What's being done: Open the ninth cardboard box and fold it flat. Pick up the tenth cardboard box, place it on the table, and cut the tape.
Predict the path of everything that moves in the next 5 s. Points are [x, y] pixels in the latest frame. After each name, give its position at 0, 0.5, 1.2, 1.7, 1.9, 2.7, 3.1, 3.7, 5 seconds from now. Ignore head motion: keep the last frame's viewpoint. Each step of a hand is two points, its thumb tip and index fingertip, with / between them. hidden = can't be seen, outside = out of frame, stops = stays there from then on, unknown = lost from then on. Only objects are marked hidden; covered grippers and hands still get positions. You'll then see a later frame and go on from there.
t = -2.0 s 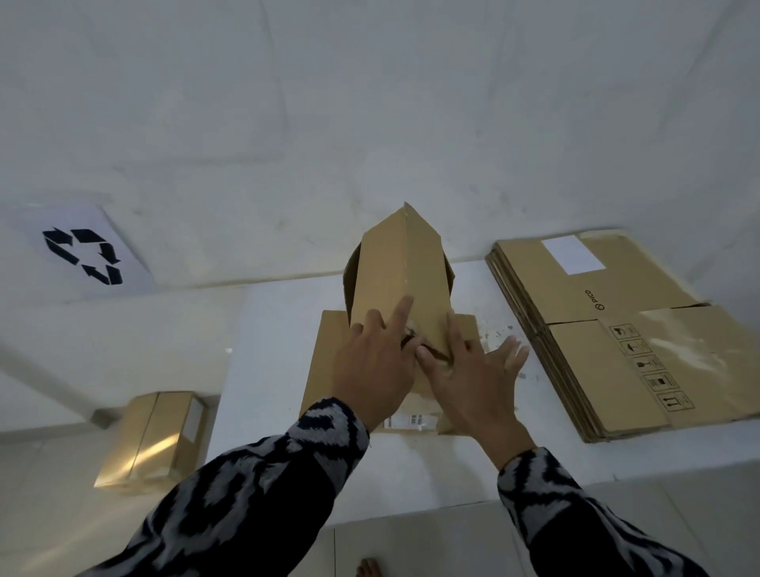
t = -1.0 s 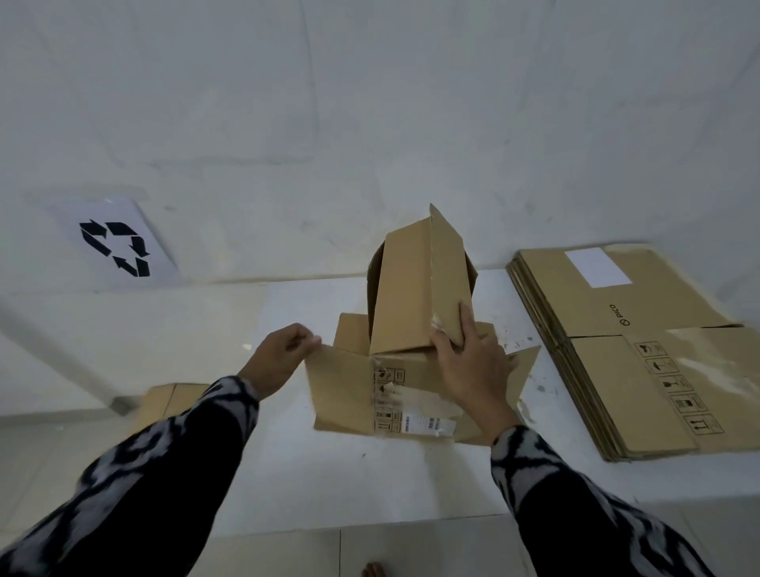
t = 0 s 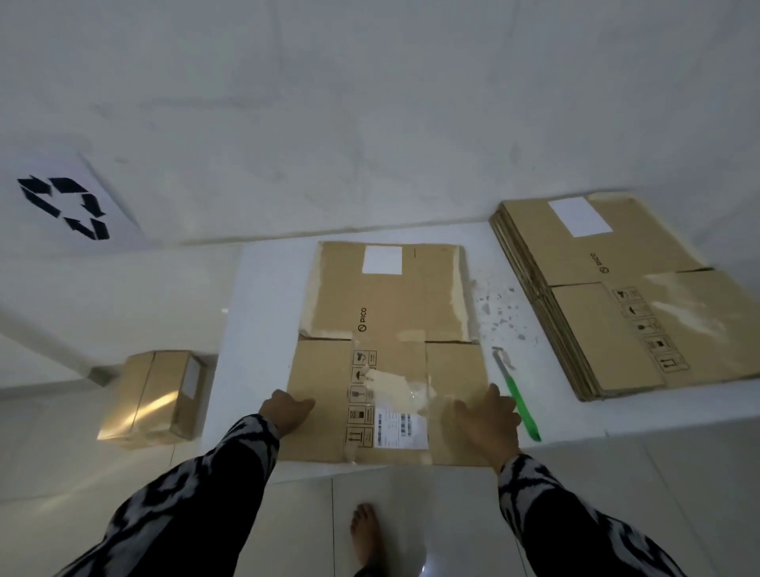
brown cardboard box with torn patch and labels: [386, 349] [386, 344] [519, 277] [638, 274] [632, 281] [632, 283] [630, 281] [627, 274] [627, 274]
left hand: [314, 398]/[281, 398] [304, 369]/[298, 384] [461, 307]/[450, 313] [598, 301]/[574, 305] [593, 319]/[566, 313] [588, 326]/[551, 319] [593, 325]/[559, 324] [506, 419]/[499, 416] [4, 415]/[26, 415]
right hand: [456, 401]/[489, 391] [464, 385]/[463, 383] [638, 292]/[627, 287] outside/[757, 285] outside/[752, 301] outside outside [596, 375]/[584, 360] [78, 375]/[69, 377]

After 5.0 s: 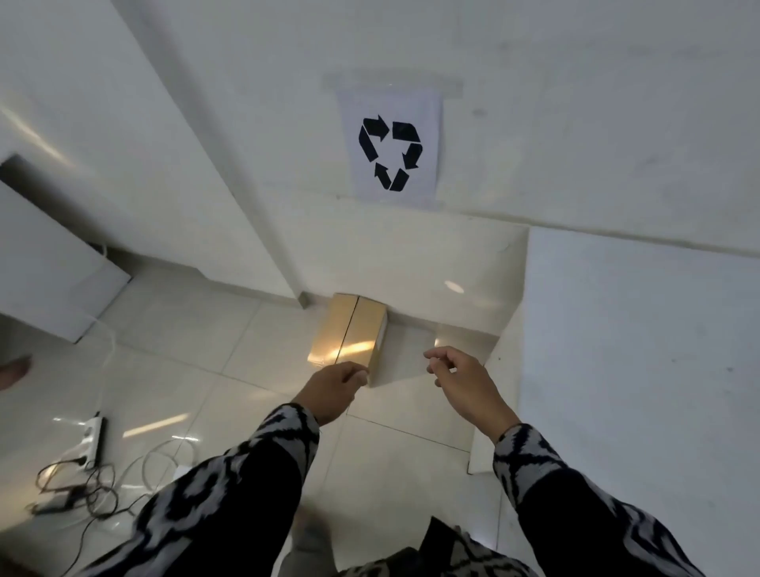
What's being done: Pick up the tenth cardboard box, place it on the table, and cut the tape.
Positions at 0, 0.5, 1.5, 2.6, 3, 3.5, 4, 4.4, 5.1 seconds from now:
taped brown cardboard box: [349, 335] [349, 335] [342, 324] [396, 394] [600, 523] outside outside outside outside
left hand: [363, 371]/[370, 374] [288, 298]/[295, 306] [325, 334]/[313, 335] [307, 368]/[318, 352] [490, 534]/[521, 535] outside/[742, 430] outside outside outside
right hand: [436, 357]/[422, 355] [352, 316]/[348, 315] [350, 332]/[362, 341] [456, 451]/[470, 449] outside outside outside outside outside

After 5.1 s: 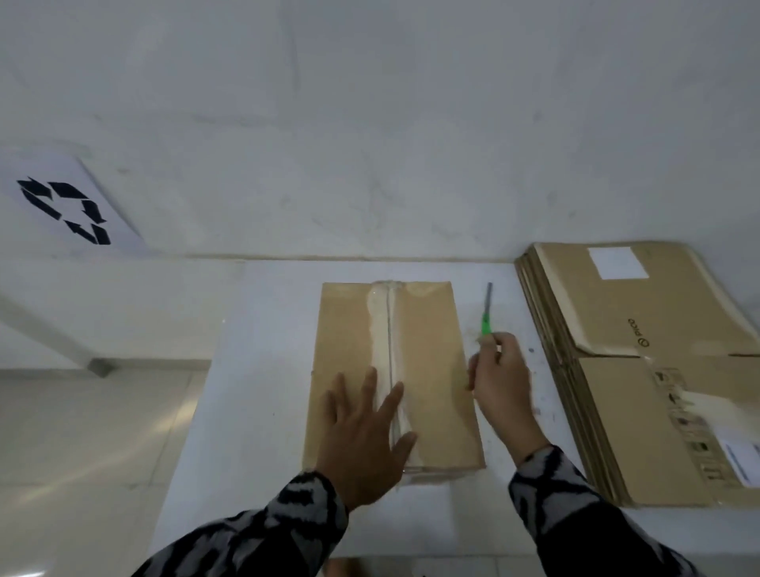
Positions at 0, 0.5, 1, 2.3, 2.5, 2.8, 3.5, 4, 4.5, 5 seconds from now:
green-handled knife: [487, 326] [419, 325] [401, 314] [390, 292] [390, 293] [390, 294] [391, 300] [388, 303] [390, 305] [390, 319]
left hand: [415, 426]/[397, 376] [362, 287]/[364, 281] [355, 290]/[375, 282] [374, 291]/[376, 286] stops
right hand: [486, 335]/[475, 342] [416, 329]/[408, 311] [398, 314]/[394, 283] [379, 322]/[389, 284] [381, 322]/[390, 286] [382, 323]/[392, 287] [383, 329]/[395, 293] [382, 331]/[391, 297] [387, 333]/[394, 297] [389, 338]/[391, 309]

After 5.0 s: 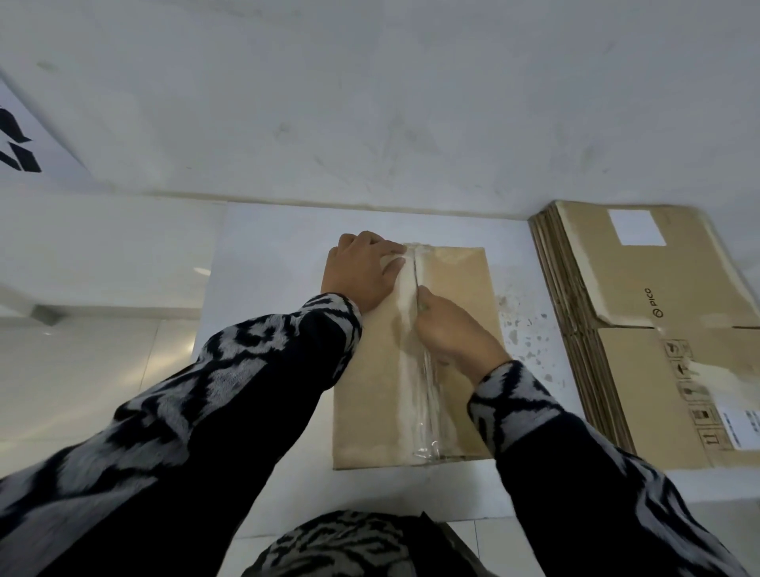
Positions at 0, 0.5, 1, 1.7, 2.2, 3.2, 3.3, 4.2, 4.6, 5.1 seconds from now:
green-handled knife: [418, 289] [428, 310] [423, 333] [431, 370] [435, 441] [485, 537] [503, 558] [461, 533] [461, 516] [460, 498]
left hand: [400, 258]/[401, 249] [391, 311]/[394, 276] [390, 313]/[393, 280] [395, 393]/[395, 351] [391, 392]/[397, 350] [397, 394]/[399, 354] [407, 412]/[400, 366] [388, 478]/[378, 451] [383, 454]/[376, 444] [387, 466]/[381, 425]
right hand: [426, 315]/[422, 278] [435, 314]/[425, 316] [433, 337]/[424, 341] [441, 374]/[422, 352] [460, 458]/[447, 456] [502, 559]/[469, 502] outside/[488, 525] [469, 550]/[449, 513] [472, 535]/[454, 498] [478, 519]/[464, 518]

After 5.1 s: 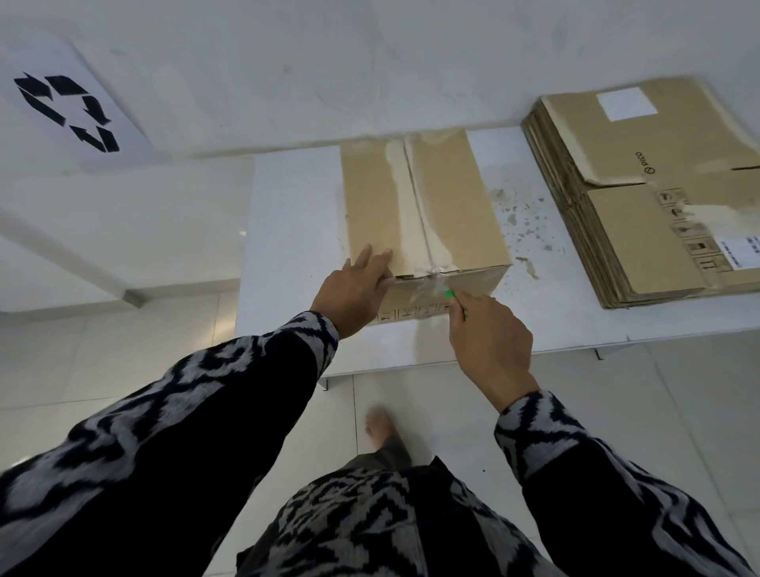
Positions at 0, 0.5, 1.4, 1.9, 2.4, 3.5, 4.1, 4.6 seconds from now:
taped brown cardboard box: [419, 221] [419, 221] [419, 221] [419, 221] [419, 221] [365, 218] [383, 219] [404, 210]
green-handled knife: [450, 295] [461, 310] [466, 307] [449, 291] [440, 295] [521, 283] [520, 287] [518, 289]
left hand: [388, 275]/[383, 256] [384, 277]/[383, 254] [393, 284]/[382, 274] [394, 280]/[384, 276] [392, 280]/[382, 278] [321, 224]/[262, 246] [380, 203]/[319, 187] [393, 276]/[385, 228]
right hand: [459, 294]/[454, 309] [456, 305]/[457, 298] [475, 310]/[455, 316] [462, 292]/[443, 306] [449, 297]/[426, 305] [440, 224]/[465, 219] [446, 195]/[473, 183] [511, 305]/[526, 298]

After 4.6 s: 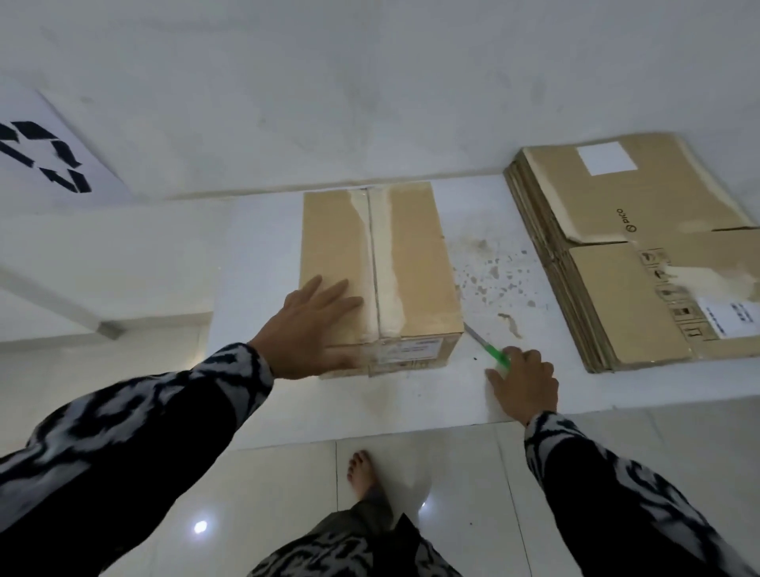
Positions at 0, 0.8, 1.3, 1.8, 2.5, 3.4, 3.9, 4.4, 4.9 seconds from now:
green-handled knife: [499, 356] [420, 394] [414, 381] [398, 372] [400, 369] [446, 388] [442, 407] [441, 408] [425, 393]
left hand: [362, 353]/[357, 295] [357, 334]/[353, 337] [356, 334]/[353, 337] [354, 337]/[357, 325] [356, 333]/[359, 309] [359, 338]/[365, 319] [358, 339]/[355, 339] [359, 336]/[356, 328] [360, 337]/[355, 328]
right hand: [491, 370]/[507, 361] [418, 382]/[415, 389] [415, 368]/[411, 383] [407, 369]/[405, 366] [417, 367]/[413, 375] [452, 383]/[433, 391] [445, 378]/[414, 383] [445, 386]/[415, 386] [424, 362]/[398, 368]

